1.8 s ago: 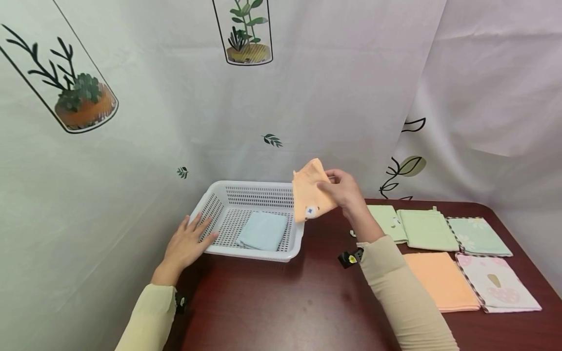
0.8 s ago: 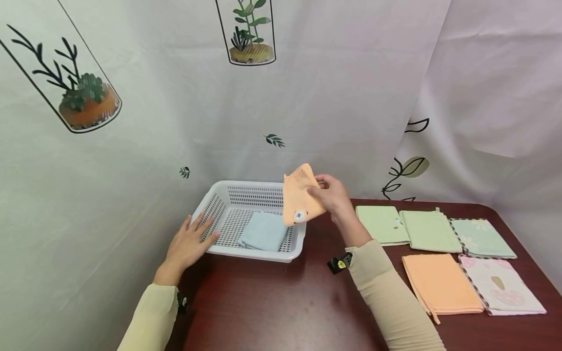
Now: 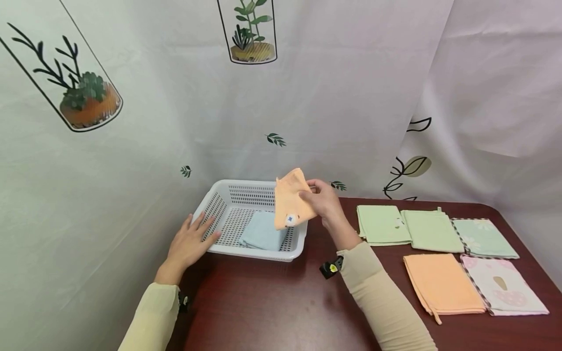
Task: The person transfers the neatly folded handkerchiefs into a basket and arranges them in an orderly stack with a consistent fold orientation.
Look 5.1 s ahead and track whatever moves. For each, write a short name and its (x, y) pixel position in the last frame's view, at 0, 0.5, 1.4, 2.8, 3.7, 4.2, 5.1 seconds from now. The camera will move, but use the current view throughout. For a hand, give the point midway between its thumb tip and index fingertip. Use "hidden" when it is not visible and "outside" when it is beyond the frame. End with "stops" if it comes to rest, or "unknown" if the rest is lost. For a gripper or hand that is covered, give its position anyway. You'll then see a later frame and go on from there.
orange folded handkerchief with a small patch: (292, 200) (288, 203) (280, 205) (271, 210) (263, 213) (260, 215) (257, 218)
right hand: (297, 190) (292, 193) (286, 198) (278, 204) (270, 207) (266, 210) (261, 214)

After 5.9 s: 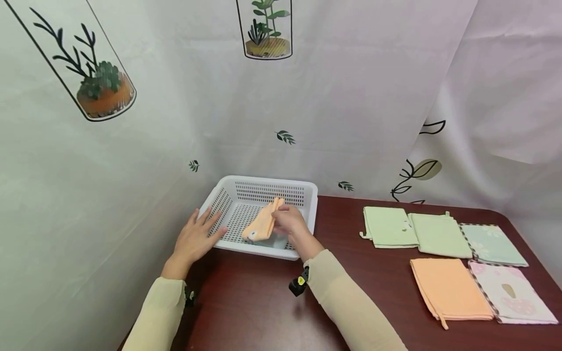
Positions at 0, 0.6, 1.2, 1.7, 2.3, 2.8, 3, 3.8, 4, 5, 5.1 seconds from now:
right hand: (270, 213) (286, 202) (298, 201) (304, 200) (316, 202) (326, 202) (330, 202) (343, 202) (346, 202) (360, 204) (362, 205)

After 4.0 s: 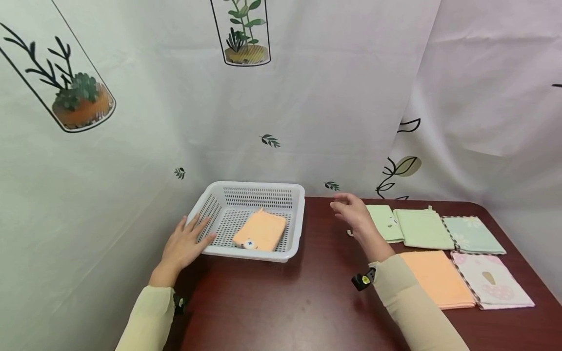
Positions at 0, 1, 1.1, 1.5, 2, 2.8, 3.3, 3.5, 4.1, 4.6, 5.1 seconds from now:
right hand: (331, 201) (345, 203) (346, 203) (350, 205) (357, 206) (367, 206) (370, 206) (373, 207) (381, 208) (388, 207) (395, 208)

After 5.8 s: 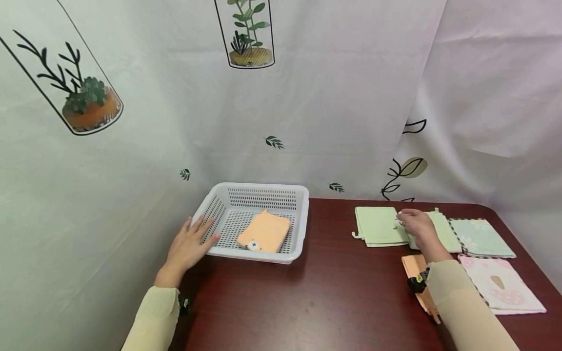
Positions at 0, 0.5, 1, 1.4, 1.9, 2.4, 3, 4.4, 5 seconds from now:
light green folded handkerchief with a small patch: (381, 226) (381, 226) (379, 226) (373, 226) (370, 227) (369, 227) (370, 223) (370, 219) (369, 217)
right hand: (401, 214) (396, 216) (393, 218) (392, 220) (388, 225) (386, 231) (384, 221) (382, 213) (382, 211)

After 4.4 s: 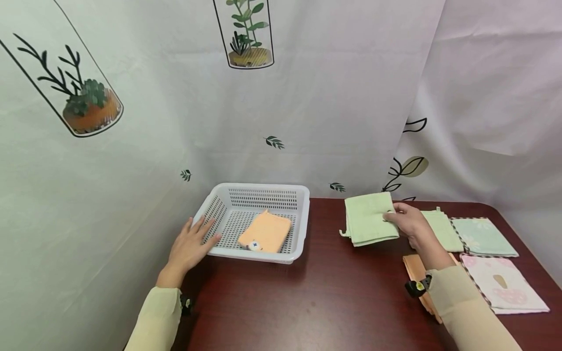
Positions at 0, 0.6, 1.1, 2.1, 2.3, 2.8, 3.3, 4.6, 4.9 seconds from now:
light green folded handkerchief with a small patch: (371, 218) (369, 216) (369, 214) (361, 214) (359, 213) (354, 211) (348, 208) (336, 203) (333, 204)
right hand: (383, 213) (383, 210) (383, 208) (374, 208) (372, 207) (367, 206) (361, 203) (349, 199) (347, 199)

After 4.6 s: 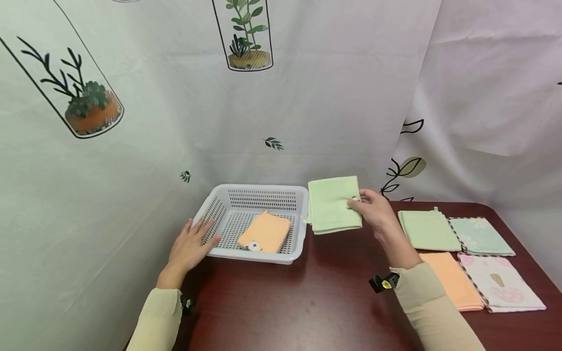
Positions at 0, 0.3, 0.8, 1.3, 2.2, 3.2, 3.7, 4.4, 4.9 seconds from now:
light green folded handkerchief with a small patch: (335, 204) (332, 204) (327, 204) (322, 204) (314, 204) (306, 205) (300, 205) (293, 205) (285, 206)
right hand: (348, 200) (345, 199) (340, 200) (334, 200) (325, 200) (317, 201) (311, 200) (305, 199) (296, 204)

